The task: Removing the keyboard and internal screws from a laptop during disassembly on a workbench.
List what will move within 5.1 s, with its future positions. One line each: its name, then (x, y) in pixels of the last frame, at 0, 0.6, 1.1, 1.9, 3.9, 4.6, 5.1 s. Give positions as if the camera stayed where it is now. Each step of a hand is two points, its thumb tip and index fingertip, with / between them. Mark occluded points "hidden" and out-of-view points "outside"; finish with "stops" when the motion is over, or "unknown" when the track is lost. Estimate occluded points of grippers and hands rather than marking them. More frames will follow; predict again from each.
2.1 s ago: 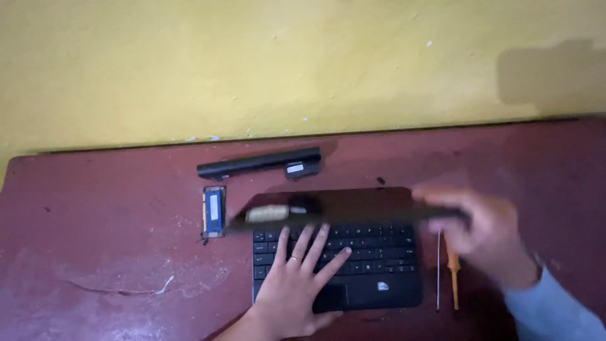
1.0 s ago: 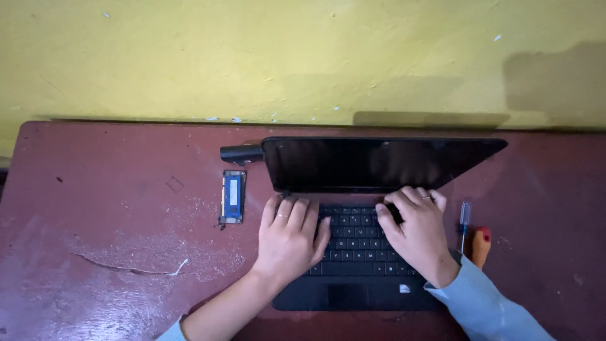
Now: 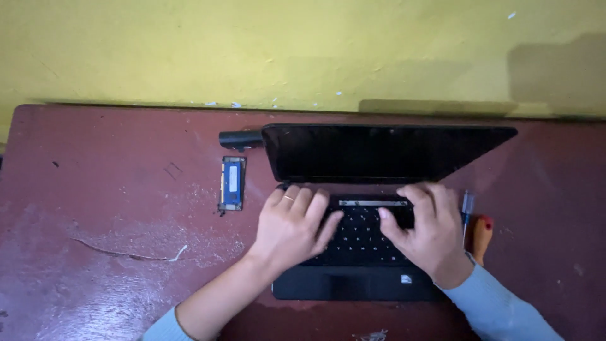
laptop keyboard with silver back: (360, 237) (364, 214) (383, 211) (397, 275) (513, 221) stops
orange screwdriver with red cap: (482, 241) (482, 241) (482, 241) (482, 241) (480, 246) (454, 225) (459, 242)
left hand: (336, 215)/(322, 196) (328, 196)/(310, 198) (306, 187)/(297, 213) (370, 328)/(397, 317) (337, 297)/(329, 259) (336, 304)/(331, 258) (442, 246)/(464, 210)
right hand: (384, 211)/(403, 193) (415, 268)/(418, 263) (416, 265)/(420, 260) (440, 285)/(456, 259) (479, 241)/(467, 249) (461, 231)/(463, 220) (467, 257)/(453, 240)

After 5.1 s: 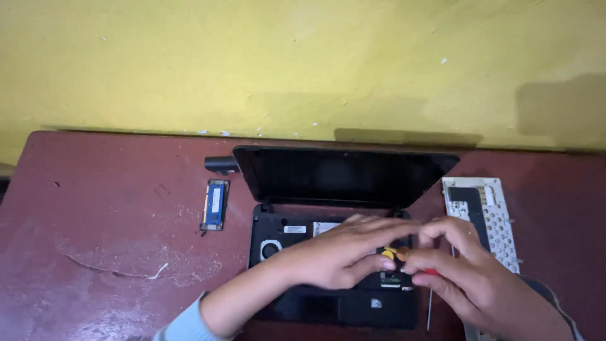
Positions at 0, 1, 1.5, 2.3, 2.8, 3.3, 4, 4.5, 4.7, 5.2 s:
orange screwdriver with red cap: (413, 262) (417, 237) (412, 237) (408, 242) (407, 226) (370, 243) (332, 266) (317, 281) (324, 279) (331, 279)
left hand: (392, 265)/(414, 231) (411, 257)/(413, 228) (409, 255)/(416, 229) (408, 265)/(411, 231) (404, 248)/(405, 229) (387, 246)/(391, 232) (353, 283)/(352, 261) (314, 291)/(321, 276) (323, 290)/(329, 273) (345, 289)/(343, 272)
right hand: (419, 276)/(406, 260) (434, 246)/(419, 223) (421, 251)/(425, 218) (414, 254)/(420, 227) (473, 235)/(462, 216) (417, 259)/(403, 233) (513, 255)/(513, 248) (478, 279)/(479, 264) (460, 294)/(456, 277) (456, 294)/(458, 296)

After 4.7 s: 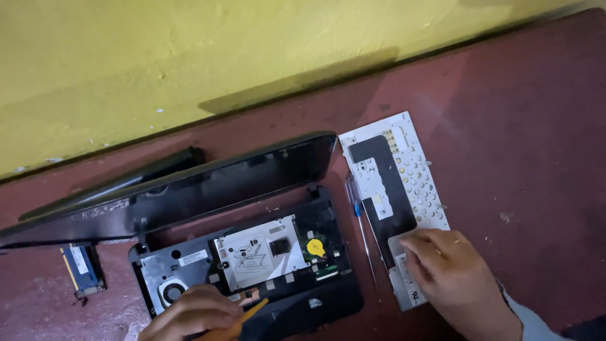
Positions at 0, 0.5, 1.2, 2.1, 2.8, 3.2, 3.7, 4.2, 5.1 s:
orange screwdriver with red cap: (227, 331) outside (435, 318) (370, 282) (355, 284) (348, 299) (348, 286) (335, 287) (355, 271)
left hand: outside/(237, 314) outside/(245, 319) outside/(328, 296) (293, 339)/(305, 312) (295, 336)/(299, 309) (347, 307)/(351, 293) (358, 293)/(342, 270) (351, 307)/(335, 271) (340, 278)/(342, 261)
right hand: (408, 254)/(401, 237) (406, 249)/(409, 249) (408, 334)/(412, 299) (345, 288)/(369, 258) (361, 299)/(332, 296) (363, 320)/(322, 287) (349, 335)/(341, 282) (342, 305)/(334, 274) (346, 317)/(319, 287)

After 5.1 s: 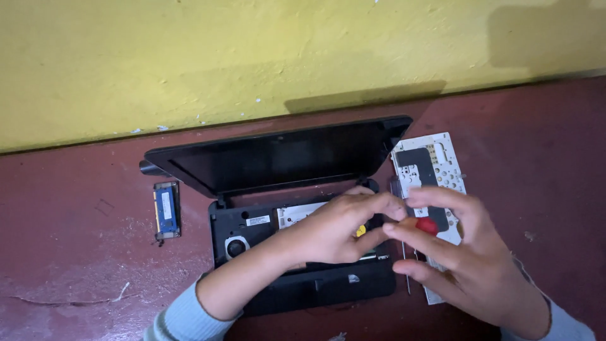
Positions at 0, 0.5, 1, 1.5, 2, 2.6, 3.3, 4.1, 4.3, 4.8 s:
orange screwdriver with red cap: (415, 225) (406, 230) (396, 231) (400, 229) (370, 257) (340, 270) (349, 271) (351, 284) (397, 323) (429, 278)
left hand: (397, 237)/(402, 222) (411, 250)/(395, 223) (404, 247)/(385, 225) (401, 245)/(402, 237) (412, 283)/(416, 267) (372, 283)/(377, 270) (371, 273)/(375, 259) (369, 280)/(374, 268) (394, 311)/(400, 307) (341, 316)/(353, 294)
right hand: (404, 259)/(391, 227) (404, 249)/(423, 221) (394, 262)/(409, 223) (432, 236)/(425, 217) (420, 264)/(414, 251) (451, 257)/(448, 252) (441, 252)/(443, 252) (438, 260)/(439, 244) outside/(432, 288) (429, 306)/(438, 267)

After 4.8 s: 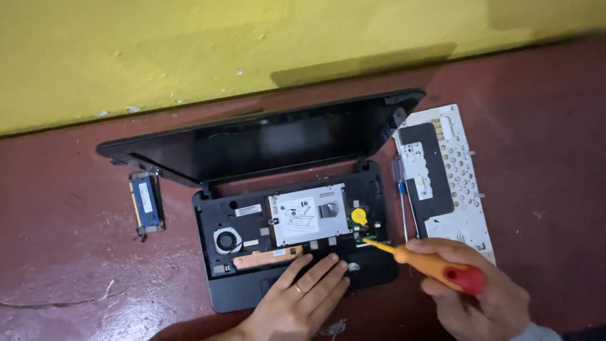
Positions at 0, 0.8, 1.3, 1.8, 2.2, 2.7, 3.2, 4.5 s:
orange screwdriver with red cap: (431, 266) (396, 270) (372, 254) (374, 265) (377, 260) (379, 255) (372, 253) (364, 262)
left hand: (337, 306)/(349, 281) (330, 297)/(342, 283) (328, 297)/(339, 284) (368, 279)/(377, 265) (373, 285)/(387, 254) (381, 272)/(375, 260) (381, 278)/(372, 246) (366, 281)/(372, 256)
right hand: (430, 294)/(442, 256) (380, 287)/(394, 255) (377, 268)/(367, 251) (395, 284)/(375, 256) (394, 288)/(383, 258) (373, 297)/(377, 258) (375, 282)/(377, 260) (425, 236)/(423, 199)

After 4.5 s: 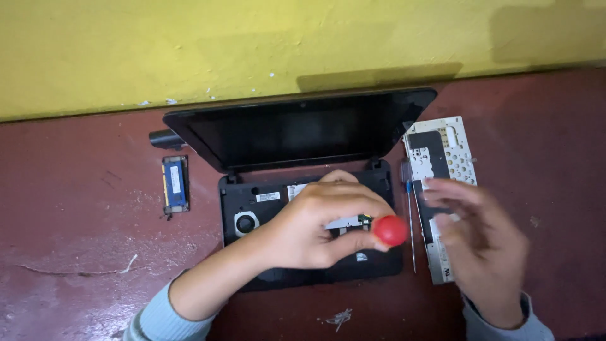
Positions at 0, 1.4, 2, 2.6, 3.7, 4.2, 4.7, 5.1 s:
orange screwdriver with red cap: (385, 230) (391, 251) (389, 271) (358, 270) (323, 262) (316, 248) stops
left hand: (386, 246)/(392, 226) (391, 238)/(401, 238) (279, 290)/(277, 272) (268, 287)/(268, 276) (286, 280)/(288, 275) (324, 269)/(327, 237) (322, 262)/(327, 242) (320, 259)/(323, 247)
right hand: (437, 220)/(435, 188) (448, 245)/(453, 220) (375, 279)/(384, 251) (345, 287)/(355, 246) (328, 270)/(310, 266) (314, 269)/(316, 237) (319, 267)/(302, 246) (322, 262)/(305, 241)

